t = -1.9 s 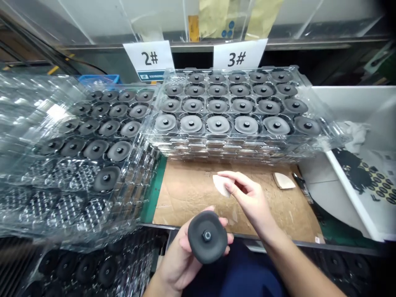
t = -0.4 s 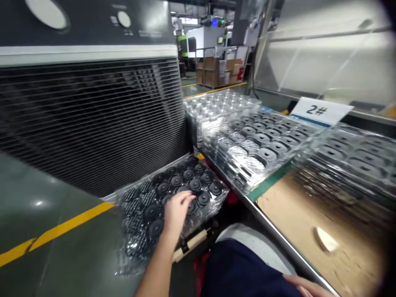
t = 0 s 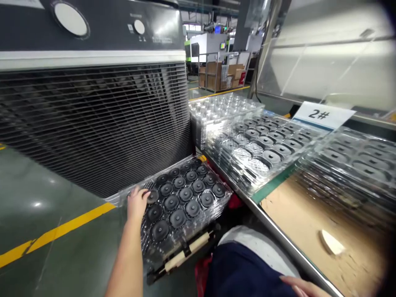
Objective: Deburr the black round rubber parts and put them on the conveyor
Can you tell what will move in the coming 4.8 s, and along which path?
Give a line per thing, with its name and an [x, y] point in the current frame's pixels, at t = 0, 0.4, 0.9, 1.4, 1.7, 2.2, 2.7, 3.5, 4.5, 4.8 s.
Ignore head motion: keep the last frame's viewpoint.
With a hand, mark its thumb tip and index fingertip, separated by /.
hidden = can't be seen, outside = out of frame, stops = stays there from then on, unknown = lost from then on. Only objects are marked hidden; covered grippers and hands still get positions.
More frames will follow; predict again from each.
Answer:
black round rubber part: hidden hidden hidden hidden hidden outside outside [379, 189] outside hidden
white wedge-shaped sponge: [332, 243] [332, 243] [332, 243] [332, 243] [332, 243] [332, 243] [332, 243] [342, 229] outside outside

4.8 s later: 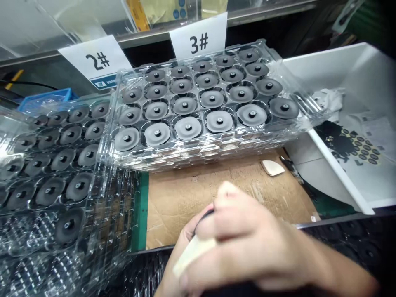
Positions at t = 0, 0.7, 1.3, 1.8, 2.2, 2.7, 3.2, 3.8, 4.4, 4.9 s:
black round rubber part: hidden hidden [159, 210] [154, 211] [173, 239] [189, 236] [206, 226] [207, 232] [204, 237] [191, 228]
white wedge-shaped sponge: [193, 254] [203, 191] [204, 189] [199, 200] [172, 209] [196, 256] [223, 219] [218, 222] [203, 223] [239, 210]
right hand: [215, 253]/[190, 263] [210, 193]/[195, 196] [202, 194]/[199, 186] [194, 202]/[187, 199] [177, 230]/[165, 226] [199, 245]/[182, 243] [230, 231]/[217, 226] [227, 231]/[212, 229] [212, 229]/[196, 228] [240, 203]/[232, 201]

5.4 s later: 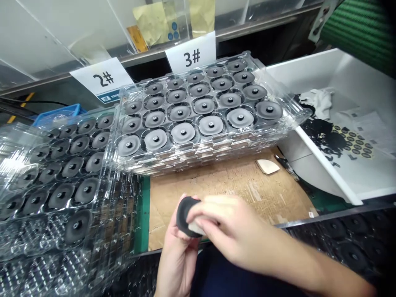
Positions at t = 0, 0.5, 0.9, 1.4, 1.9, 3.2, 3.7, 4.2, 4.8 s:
black round rubber part: [189, 216] [190, 224] [195, 234] [214, 255] [202, 231] [194, 244] [190, 243] [187, 241] [178, 222]
white wedge-shaped sponge: [197, 228] [185, 251] [200, 250] [213, 249] [232, 219] [218, 206] [175, 281] [196, 211] [164, 241]
left hand: [189, 220]/[187, 199] [202, 231]/[196, 204] [195, 236]/[190, 207] [223, 269]/[220, 222] [196, 251]/[196, 205] [181, 251]/[195, 218] unknown
right hand: [195, 226]/[180, 228] [203, 237]/[184, 248] [215, 210]/[208, 208] [229, 237]/[203, 250] [232, 225]/[217, 212] [221, 206]/[211, 202] [200, 281]/[183, 279] [204, 216]/[189, 219] [188, 239]/[170, 230]

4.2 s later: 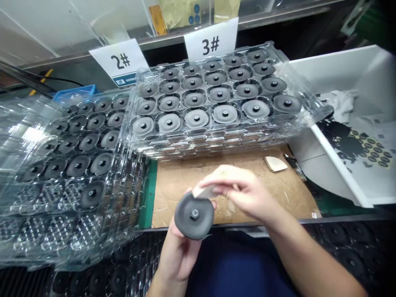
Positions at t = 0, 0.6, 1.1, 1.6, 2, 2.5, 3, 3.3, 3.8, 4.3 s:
black round rubber part: [194, 215] [187, 200] [192, 216] [186, 217] [186, 223] [195, 216] [194, 238] [202, 242] [218, 232] [233, 239]
white wedge-shaped sponge: [204, 191] [175, 211] [212, 220] [172, 243] [206, 186] stops
left hand: [176, 218]/[186, 192] [179, 209]/[179, 188] [179, 225]/[186, 195] [188, 213]/[200, 216] [162, 219]/[188, 198] [200, 232]/[166, 193] [205, 261]/[175, 195] [218, 277]/[190, 195] [229, 264]/[204, 196] [246, 282]/[219, 200]
right hand: [213, 194]/[199, 196] [199, 209]/[183, 200] [212, 218]/[195, 214] [185, 239]/[176, 243] [211, 187]/[202, 184] [223, 204]/[212, 198] [206, 246]/[194, 232] [217, 256]/[210, 250] [234, 244]/[230, 235] [247, 250]/[239, 240]

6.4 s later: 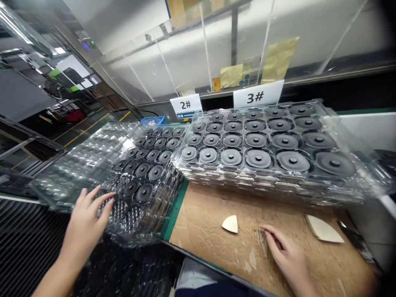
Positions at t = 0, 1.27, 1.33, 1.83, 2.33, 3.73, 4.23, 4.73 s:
black round rubber part: hidden hidden hidden [343, 218] [235, 252] [216, 240] [218, 242] [221, 244]
white wedge-shaped sponge: [230, 224] [230, 224] [230, 224] [230, 224] [230, 224] [216, 253] [220, 231] [222, 213]
left hand: [113, 204]/[116, 196] [216, 204]/[220, 201] [216, 203]/[220, 201] [216, 211]/[221, 206] [233, 259]/[231, 234] [212, 244]/[219, 221] unknown
right hand: [266, 235]/[261, 228] outside outside [316, 218]/[307, 182] [227, 265]/[229, 228] [223, 256]/[210, 247] [220, 239]/[209, 237] [228, 219]/[218, 211]

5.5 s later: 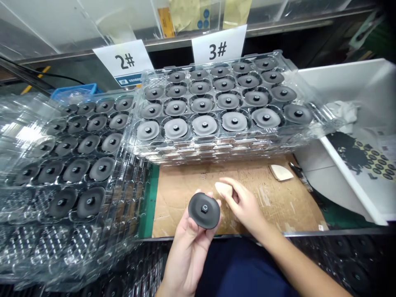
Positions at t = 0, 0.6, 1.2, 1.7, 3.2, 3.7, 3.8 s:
black round rubber part: [204, 210] [204, 220] [208, 229] [207, 222] [210, 221] [200, 212] [205, 212]
white wedge-shaped sponge: [224, 191] [219, 246] [217, 247] [228, 237] [219, 218] [235, 212] [240, 203]
left hand: [193, 214]/[192, 192] [203, 221]/[200, 195] [214, 230]/[204, 201] [209, 227]/[198, 198] [206, 226]/[201, 199] [192, 222]/[193, 193] [199, 224]/[196, 193]
right hand: [224, 194]/[217, 184] [213, 242]/[196, 246] [224, 248]/[205, 241] [235, 242]/[216, 235] [220, 216]/[203, 216] [238, 206]/[231, 204] [239, 205]/[230, 199]

